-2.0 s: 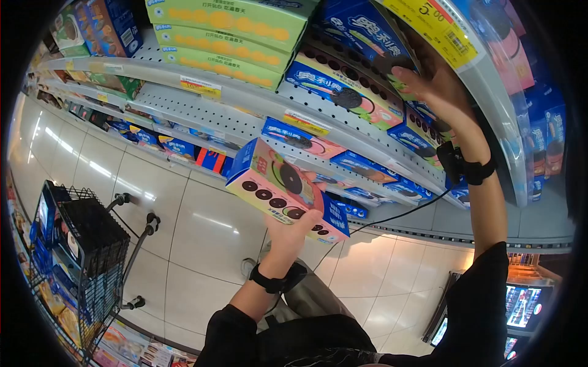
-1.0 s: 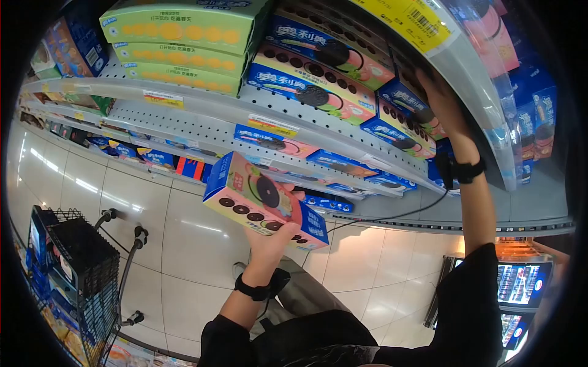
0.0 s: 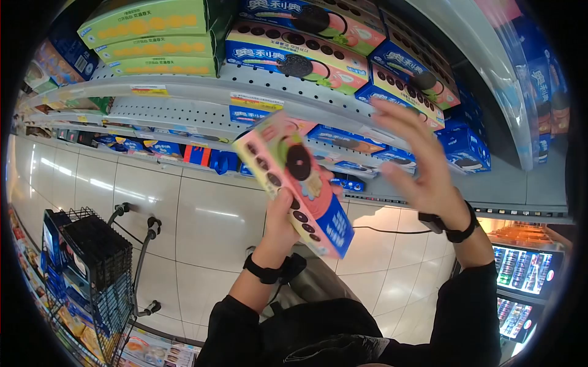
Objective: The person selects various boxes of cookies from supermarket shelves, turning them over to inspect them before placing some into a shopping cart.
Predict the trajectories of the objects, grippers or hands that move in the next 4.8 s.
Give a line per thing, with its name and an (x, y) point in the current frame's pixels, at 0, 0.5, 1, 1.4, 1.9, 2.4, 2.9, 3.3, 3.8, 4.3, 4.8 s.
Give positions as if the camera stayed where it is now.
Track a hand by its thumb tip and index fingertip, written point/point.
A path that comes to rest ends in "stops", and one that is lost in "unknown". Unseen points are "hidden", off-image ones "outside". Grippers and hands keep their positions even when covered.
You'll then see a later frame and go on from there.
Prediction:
pink, yellow and blue Oreo box: (296, 183) (356, 188) (332, 143) (359, 89) (364, 63) (298, 68) (300, 67) (296, 64) (305, 61) (297, 62) (294, 63)
left hand: (279, 186)/(310, 160) (318, 232)/(322, 174) (338, 207)/(300, 158) (339, 215)/(320, 167) (316, 204)/(313, 178) (312, 205)/(312, 183) unknown
right hand: (383, 168)/(376, 117) (379, 167)/(352, 107) (337, 193)/(333, 139) (385, 129)/(381, 79) (397, 87)/(392, 48) (325, 86)/(311, 50) (324, 85)/(311, 50) (320, 83)/(308, 48) (329, 80)/(320, 42) (319, 82)/(308, 46) (318, 85)/(303, 52)

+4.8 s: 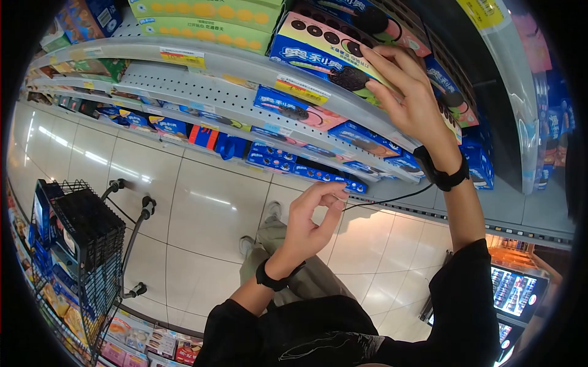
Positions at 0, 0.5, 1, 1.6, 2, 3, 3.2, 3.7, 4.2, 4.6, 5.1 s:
blue and pink strawberry Oreo box: hidden hidden hidden hidden hidden hidden hidden hidden (44, 291) (53, 279) (40, 285)
left hand: (338, 203)/(342, 186) (337, 207)/(340, 190) (321, 228)/(325, 208) outside/(153, 363) unknown
right hand: (372, 86)/(366, 52) (367, 89)/(360, 59) (383, 110)/(379, 67) (247, 326)/(232, 313) (120, 343)/(104, 331) (49, 276)/(46, 265) (51, 275)/(48, 263) unknown

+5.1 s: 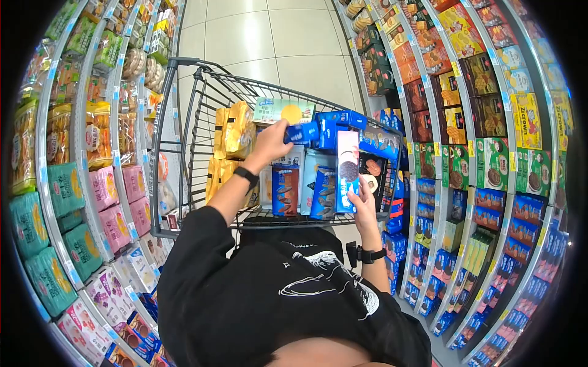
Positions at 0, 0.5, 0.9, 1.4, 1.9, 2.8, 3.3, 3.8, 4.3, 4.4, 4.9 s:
blue and pink strawberry Oreo box: (347, 172) (357, 173) (398, 219) (420, 308) (421, 322) (475, 315) (483, 317) (498, 301) (497, 295) (497, 295) (498, 305)
blue and pink strawberry Oreo box: (300, 134) (297, 162) (376, 212) (418, 296) (428, 313) (477, 286) (482, 293) (483, 293) (485, 293) (485, 293) (486, 307)
left hand: (291, 143)/(287, 131) (296, 149)/(302, 144) (383, 225)/(383, 192) (413, 305)/(422, 289) (420, 319)/(433, 307) (478, 289)/(480, 279) (479, 298)/(485, 286) (478, 298)/(486, 285) (479, 299)/(487, 286) (479, 299)/(487, 286) (477, 307)/(490, 295)
right hand: (348, 194)/(356, 175) (355, 200)/(365, 177) (382, 246)/(403, 222) (407, 316)/(417, 310) (422, 322)/(424, 323) (467, 325)/(474, 325) (475, 323)/(483, 319) (491, 310)/(500, 309) (491, 301)/(500, 296) (492, 301)/(500, 296) (488, 307)/(496, 300)

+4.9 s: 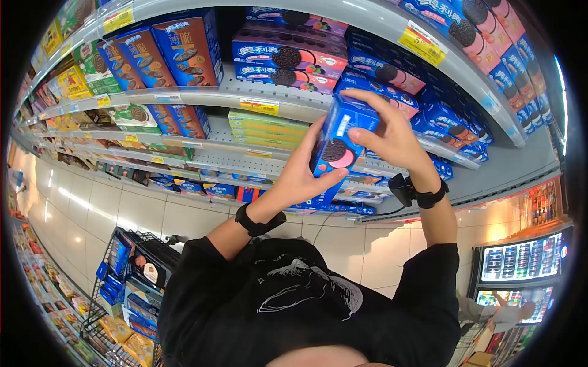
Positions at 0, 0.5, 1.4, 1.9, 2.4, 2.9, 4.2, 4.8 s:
blue and pink strawberry Oreo box: (338, 151) (349, 146) (368, 130) (376, 140) (381, 47) (379, 46) hidden hidden
left hand: (343, 171)/(325, 117) (316, 174)/(319, 133) (348, 186)/(337, 129) (332, 160)/(355, 137) (373, 100)/(382, 68) (365, 108)/(378, 81) (138, 334)/(133, 328) (115, 306)/(114, 302)
right hand: (351, 137)/(346, 94) (426, 152)/(397, 100) (344, 185)/(344, 146) (378, 163)/(376, 126) (408, 64)/(409, 48) (415, 43)/(417, 30) (242, 276)/(226, 267) (119, 303)/(113, 296)

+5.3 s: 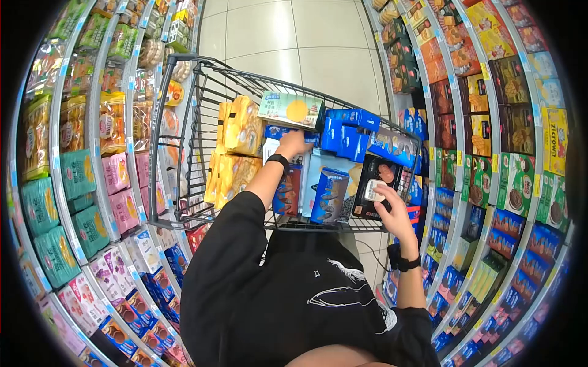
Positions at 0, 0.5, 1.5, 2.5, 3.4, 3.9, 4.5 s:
blue and pink strawberry Oreo box: (290, 135) (292, 136) (285, 135) (360, 204) (432, 278) (429, 337) (475, 347)
blue and brown Oreo Thins box: (332, 134) (332, 134) (332, 134) (329, 134) (426, 273) (417, 342) (452, 323)
left hand: (312, 147)/(301, 135) (298, 143)/(294, 132) (280, 142)/(286, 129) (326, 142)/(324, 113) (420, 275)/(442, 259) (413, 342)/(437, 335) (451, 322)/(469, 317)
right hand: (378, 204)/(376, 190) (360, 200)/(360, 187) (349, 204)/(350, 188) (367, 222)/(384, 203) (436, 306)/(440, 293) (415, 354)/(422, 346) (463, 354)/(471, 355)

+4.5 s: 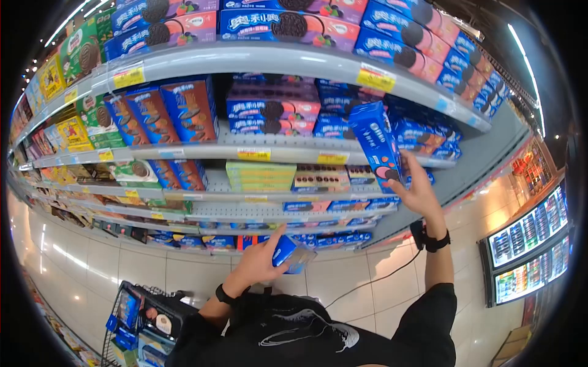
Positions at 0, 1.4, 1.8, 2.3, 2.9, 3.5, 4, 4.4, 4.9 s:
blue and pink strawberry Oreo box: (379, 147) (351, 115) (362, 118) (356, 124) (355, 129) (353, 131) (348, 127) (344, 123) (341, 124)
blue and brown Oreo Thins box: (294, 254) (296, 227) (287, 237) (318, 248) (290, 241) (290, 238) (289, 236) (286, 236) (284, 231)
left hand: (286, 262)/(281, 222) (288, 231)/(280, 196) (282, 237)/(271, 219) (315, 251)/(304, 232) (287, 245)/(278, 226) (287, 243)/(279, 224) (286, 241)/(279, 223) (285, 241)/(276, 223) (280, 236)/(270, 218)
right hand: (391, 180)/(399, 150) (370, 125)/(376, 96) (369, 161)/(384, 137) (362, 129)/(366, 107) (367, 144)/(366, 122) (366, 147)/(363, 125) (363, 145)/(359, 122) (353, 142)/(345, 114) (327, 134)/(322, 113)

